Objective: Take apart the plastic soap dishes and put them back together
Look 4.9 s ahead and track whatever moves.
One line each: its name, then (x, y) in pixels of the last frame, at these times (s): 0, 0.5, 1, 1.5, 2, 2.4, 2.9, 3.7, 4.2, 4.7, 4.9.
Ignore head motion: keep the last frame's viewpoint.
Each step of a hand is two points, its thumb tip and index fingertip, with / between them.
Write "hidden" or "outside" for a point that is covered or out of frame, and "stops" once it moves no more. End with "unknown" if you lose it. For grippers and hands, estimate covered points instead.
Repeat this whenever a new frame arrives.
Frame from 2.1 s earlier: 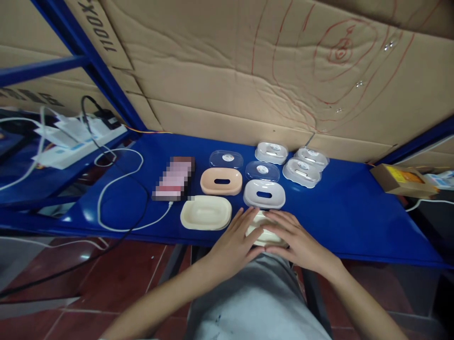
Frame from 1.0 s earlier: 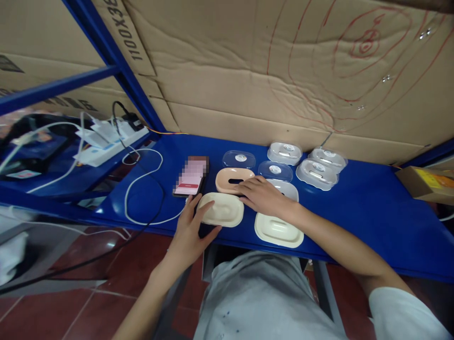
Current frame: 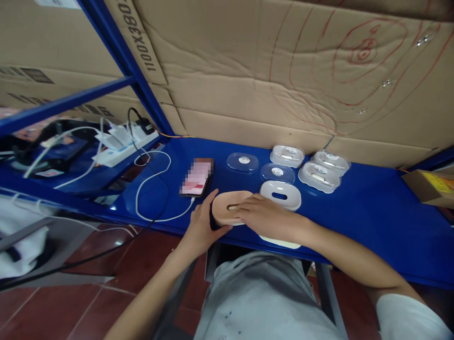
peach slotted soap dish tray: (231, 207) (232, 194) (236, 201) (235, 202) (237, 214) (238, 214) (236, 215) (237, 215) (239, 221) (238, 174) (237, 165)
cream soap dish base: (227, 218) (226, 208) hidden hidden hidden hidden hidden hidden hidden hidden hidden
clear soap dish lid with sticker: (243, 161) (243, 161) (243, 161) (241, 165) (242, 201) (243, 204) (241, 206) (239, 205) (240, 210) (238, 167) (237, 159)
left hand: (228, 224)/(216, 192) (235, 208)/(209, 185) (238, 215)/(222, 187) (226, 207)/(221, 188) (226, 218)/(228, 192) (226, 220)/(226, 192) (224, 223)/(225, 192) (217, 222)/(224, 190) (236, 232)/(227, 203) (235, 213)/(224, 192) (235, 214)/(233, 198)
right hand: (245, 218)/(227, 217) (244, 209)/(232, 198) (245, 182)/(238, 174) (243, 180)/(243, 160) (253, 219)/(245, 191) (252, 230)/(245, 194) (250, 235)/(242, 196) (253, 228)/(246, 198) (255, 236)/(246, 203) (254, 182)/(237, 167) (255, 173)/(236, 162)

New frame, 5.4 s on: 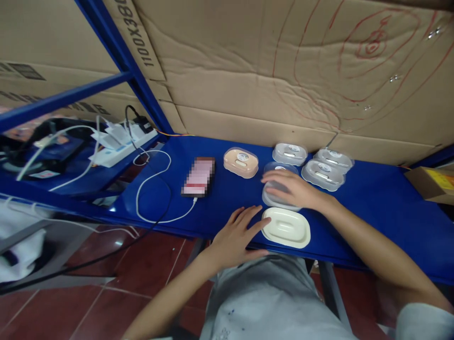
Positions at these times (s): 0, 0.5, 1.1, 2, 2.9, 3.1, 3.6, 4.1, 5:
grey slotted soap dish tray: (281, 196) (287, 194) (267, 210) (267, 214) (261, 211) (261, 214) (268, 223) (267, 217) (282, 173)
cream soap dish base: (286, 228) (283, 223) (265, 223) hidden hidden hidden hidden hidden hidden
clear soap dish lid with sticker: (279, 170) (279, 170) (279, 170) (284, 183) (265, 202) (262, 202) (269, 211) (268, 206) (282, 165)
left hand: (267, 255)/(272, 221) (272, 241)/(272, 209) (256, 217)/(250, 190) (247, 202)/(253, 195) (240, 195)/(245, 192) (235, 192)/(248, 195) (258, 224)/(249, 202) (258, 223)/(249, 200) (265, 198)/(268, 178)
right hand: (268, 191)/(259, 183) (297, 209)/(287, 200) (278, 233)/(268, 226) (277, 198)/(281, 173) (265, 227)/(261, 197) (269, 226)/(266, 203) (274, 228)/(272, 201) (276, 219)/(269, 199) (291, 191)/(287, 179)

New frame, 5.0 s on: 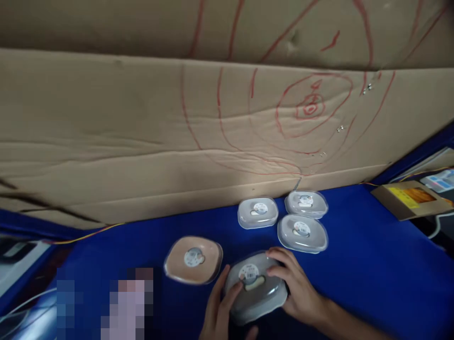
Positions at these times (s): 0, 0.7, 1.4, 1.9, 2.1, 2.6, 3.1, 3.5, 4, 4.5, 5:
grey slotted soap dish tray: (255, 290) (253, 263) (253, 256) (249, 223) stops
clear soap dish lid with sticker: (252, 280) (252, 257) (252, 250) (247, 216) stops
grey slotted soap dish tray: (302, 235) (302, 235) (304, 241) (299, 232) (300, 263) (269, 323) (265, 324) (268, 319) (241, 302) (242, 302) outside
clear soap dish lid with sticker: (302, 229) (302, 229) (303, 234) (299, 226) (301, 255) (268, 306) (263, 312) (269, 307) (241, 282) (249, 278) (253, 253)
grey slotted soap dish tray: (258, 214) (258, 214) (258, 214) (258, 214) (258, 214) (258, 214) (260, 217) (287, 215) (290, 223) stops
clear soap dish lid with sticker: (258, 208) (258, 208) (258, 208) (258, 208) (258, 208) (258, 208) (261, 211) (288, 207) (289, 215) stops
grey soap dish with clear lid: (306, 204) (306, 204) (306, 204) (306, 204) (306, 204) (306, 204) (306, 204) (329, 211) (330, 218) stops
left hand: (244, 315)/(239, 284) (239, 286)/(252, 268) (244, 300)/(253, 281) (264, 296)/(266, 269) (272, 318)/(263, 271) outside/(252, 291) outside/(265, 311) outside/(272, 296) (240, 314)/(235, 259) (241, 315)/(234, 256) outside/(247, 299)
right hand: (275, 283)/(265, 275) (271, 279)/(259, 256) (284, 254)/(276, 232) (296, 252)/(296, 223) (305, 288)/(294, 252) outside/(260, 291) (276, 231)/(266, 217) (294, 223)/(289, 207) (257, 311)/(243, 282) (269, 309)/(255, 258) (267, 274)/(261, 237)

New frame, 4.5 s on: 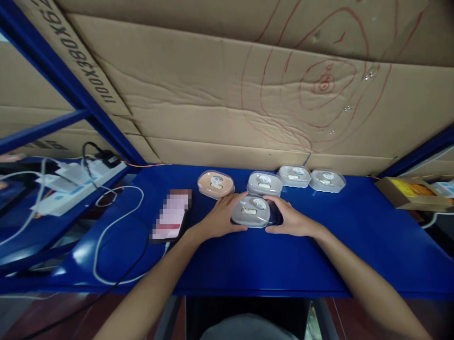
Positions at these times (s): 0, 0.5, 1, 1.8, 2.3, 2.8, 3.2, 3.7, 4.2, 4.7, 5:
grey slotted soap dish tray: (250, 215) (250, 235) (257, 221) (260, 218) (271, 222) stops
cream soap dish base: hidden hidden hidden (250, 266) (265, 259) (266, 264) (266, 264) (266, 264) (266, 264) (266, 264) (261, 261)
clear soap dish lid with sticker: (256, 208) (262, 196) stops
grey slotted soap dish tray: (294, 177) (294, 177) (294, 177) (294, 177) (295, 177) (297, 180) (215, 245) (214, 253) (206, 226) (219, 218) (221, 217)
cream soap dish base: hidden hidden hidden hidden hidden hidden hidden hidden (201, 264) (207, 274) (213, 265)
clear soap dish lid with sticker: (294, 171) (294, 171) (294, 171) (294, 171) (296, 171) (298, 175) (217, 234) (219, 195) (224, 192) stops
left hand: (247, 229)/(248, 194) (239, 258)/(253, 217) (256, 245)/(252, 196) (236, 286)/(241, 243) (251, 279)/(253, 235) (263, 284)/(260, 242) (219, 255)/(200, 224) (214, 271)/(189, 241) (200, 268)/(182, 244) (198, 294)/(188, 255) (207, 287)/(206, 254)
right hand: (267, 231)/(263, 198) (269, 214)/(269, 189) (262, 240)/(255, 210) (262, 236)/(257, 212) (292, 189)/(286, 175) (291, 190)/(302, 168) (217, 258)/(216, 215) (215, 214)/(221, 184) (203, 245)/(196, 222) (219, 243)/(216, 214) (262, 275)/(254, 246)

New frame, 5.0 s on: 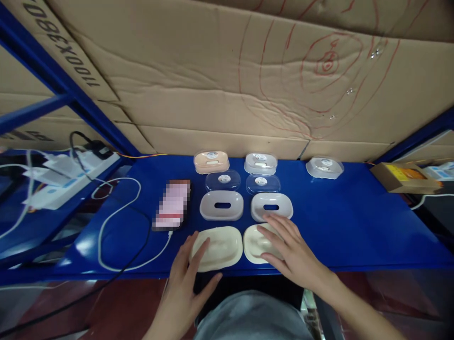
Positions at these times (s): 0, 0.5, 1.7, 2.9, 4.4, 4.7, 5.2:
grey slotted soap dish tray: (272, 207) (272, 207) (273, 236) (272, 233) (271, 235) stops
cream soap dish base: (262, 244) (267, 243) (272, 252) hidden hidden hidden hidden
clear soap dish lid with sticker: (262, 183) (262, 183) (262, 183) (273, 217) (270, 229) stops
cream soap dish base: (217, 248) (215, 237) stops
left hand: (212, 269)/(209, 239) (227, 265)/(234, 246) (253, 253)/(260, 238) (255, 251)/(256, 231) (254, 249)/(253, 232) (253, 248)/(254, 231) (255, 249)/(253, 226)
right hand: (264, 256)/(255, 230) (285, 245)/(279, 226) (292, 243)/(279, 235) (290, 236)/(272, 206) (286, 261)/(265, 215) (284, 259)/(264, 216) (282, 259)/(261, 211)

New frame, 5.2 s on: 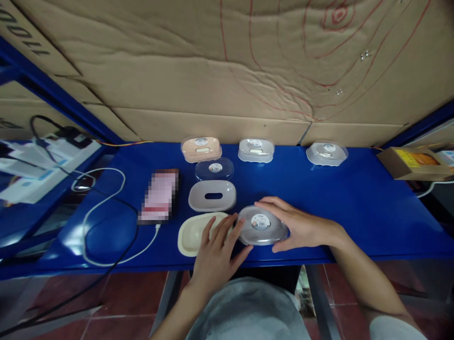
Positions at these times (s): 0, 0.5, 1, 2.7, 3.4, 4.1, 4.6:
grey slotted soap dish tray: (261, 230) (260, 229) (260, 228) (292, 177) stops
clear soap dish lid with sticker: (261, 222) (260, 222) (260, 221) (292, 170) stops
grey slotted soap dish tray: (212, 195) (212, 195) (212, 195) (212, 219) (215, 221) (223, 223) (226, 227)
clear soap dish lid with sticker: (214, 169) (214, 169) (214, 169) (214, 169) (214, 169) (212, 171) (222, 178)
right hand: (275, 254)/(253, 203) (272, 253)/(250, 211) (271, 249)/(249, 208) (236, 231)/(224, 222) (239, 233)/(228, 226) (227, 185)/(214, 171) (226, 195)/(221, 172)

